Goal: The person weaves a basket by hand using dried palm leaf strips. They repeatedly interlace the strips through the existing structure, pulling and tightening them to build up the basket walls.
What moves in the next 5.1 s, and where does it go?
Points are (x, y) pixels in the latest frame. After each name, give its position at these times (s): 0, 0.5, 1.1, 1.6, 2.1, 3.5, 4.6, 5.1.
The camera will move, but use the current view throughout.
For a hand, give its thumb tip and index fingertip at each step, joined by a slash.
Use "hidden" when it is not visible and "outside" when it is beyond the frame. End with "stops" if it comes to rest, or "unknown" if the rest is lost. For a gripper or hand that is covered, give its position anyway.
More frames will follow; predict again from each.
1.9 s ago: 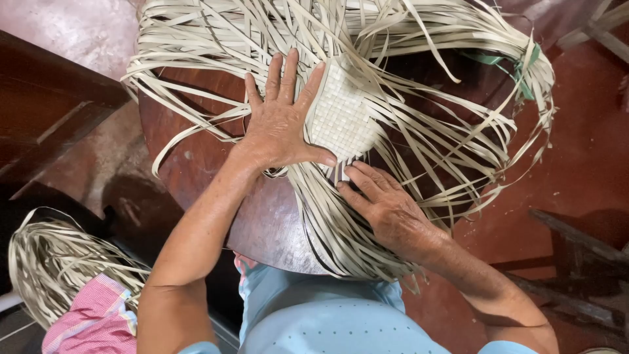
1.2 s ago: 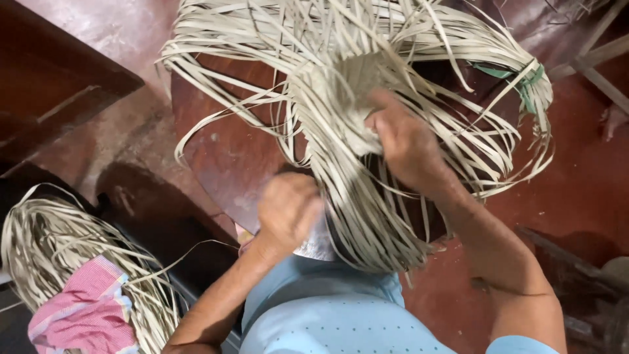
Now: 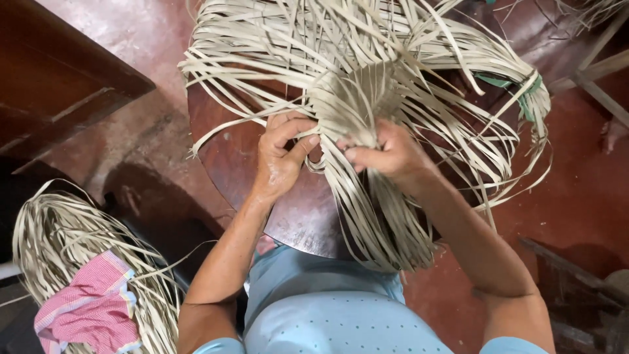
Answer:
partly woven palm leaf basket: (354, 103) (360, 112) (363, 104) (370, 102) (371, 107) (379, 103) (368, 102) (365, 106)
left hand: (318, 136)/(318, 128) (292, 116)/(298, 108) (309, 110)/(315, 106) (308, 101)/(315, 100) (327, 87)/(316, 99) (339, 112)/(345, 119) (129, 108)/(131, 119) (331, 163)/(329, 164)
right hand: (338, 154)/(338, 142) (336, 164)/(343, 160) (321, 131)/(327, 72) (339, 133)/(331, 114) (390, 117)/(411, 118) (359, 167)/(372, 158) (349, 161)/(345, 147) (337, 161)/(344, 144)

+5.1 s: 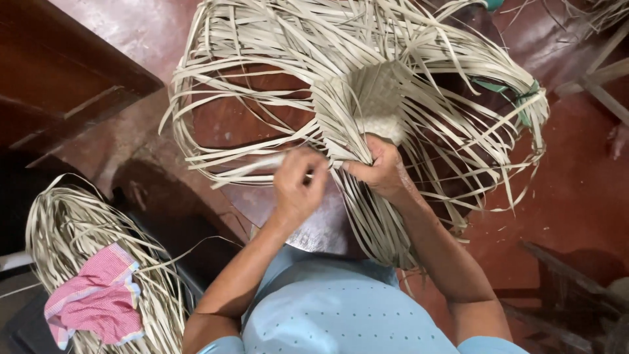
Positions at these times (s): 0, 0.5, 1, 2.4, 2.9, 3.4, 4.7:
partly woven palm leaf basket: (361, 108) (361, 107) (359, 110) (354, 95) (352, 89) (350, 92) (346, 98)
left hand: (327, 163)/(326, 164) (311, 151)/(313, 149) (321, 213)/(322, 212) (314, 146)/(320, 146) (324, 176)/(320, 172) (319, 158)/(314, 163) (316, 177)/(327, 155)
right hand: (333, 161)/(341, 145) (333, 163)/(341, 145) (355, 188)/(366, 133) (344, 163)/(345, 109) (358, 149)/(345, 99) (352, 153)/(330, 118) (343, 165)/(327, 108)

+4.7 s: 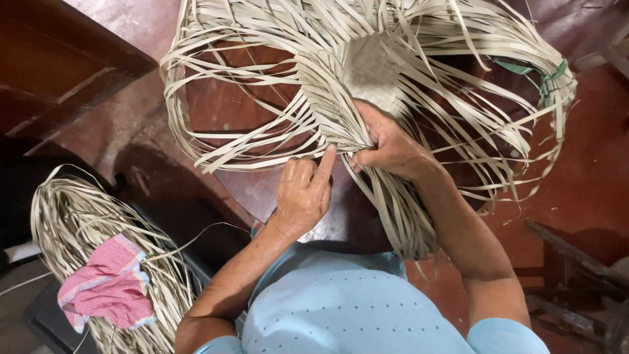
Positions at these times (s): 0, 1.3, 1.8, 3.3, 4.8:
left hand: (322, 173)/(333, 149) (321, 168)/(331, 145) (317, 163)/(326, 139) (307, 146)/(316, 110) (306, 129)/(311, 98)

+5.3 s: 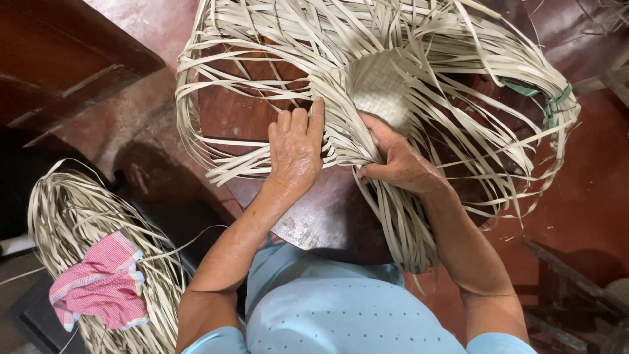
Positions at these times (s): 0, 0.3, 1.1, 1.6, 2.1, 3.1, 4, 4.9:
partly woven palm leaf basket: (362, 96) (362, 98) (362, 100) (363, 99) (367, 97) (375, 94) stops
left hand: (309, 134)/(321, 97) (307, 130)/(320, 92) (305, 131)/(316, 95) (297, 123)/(311, 81) (297, 104)/(312, 68) (209, 80)/(211, 88) (263, 154)/(262, 147) (328, 149)/(327, 150)
right hand: (356, 172)/(344, 113) (357, 171)/(344, 111) (357, 170)/(338, 128) (359, 171)/(336, 137) (364, 166)/(365, 98) (368, 161)/(370, 97) (364, 163)/(367, 97) (363, 167)/(360, 101)

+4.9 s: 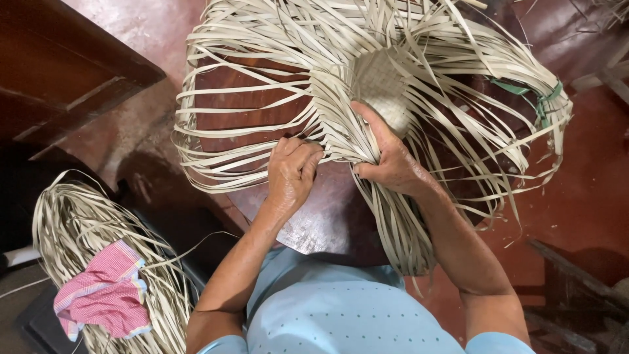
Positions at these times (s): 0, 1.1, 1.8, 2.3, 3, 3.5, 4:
left hand: (322, 152)/(321, 153) (301, 130)/(308, 126) (312, 122)/(314, 123) (304, 122)/(313, 118) (303, 122)/(313, 117) (303, 122)/(313, 117) (302, 129)/(306, 123)

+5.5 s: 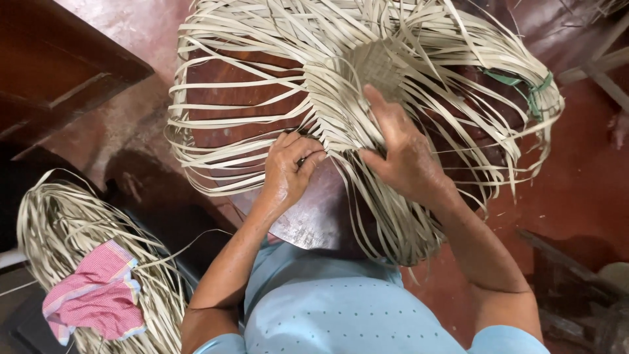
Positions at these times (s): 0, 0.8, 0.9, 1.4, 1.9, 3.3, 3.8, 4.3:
right hand: (363, 151)/(366, 93) (339, 180)/(337, 166) (340, 178)/(352, 167) (340, 174)/(342, 156) (343, 172)/(343, 160) (348, 140)/(324, 124) (351, 150)/(349, 149) (357, 119)/(352, 125)

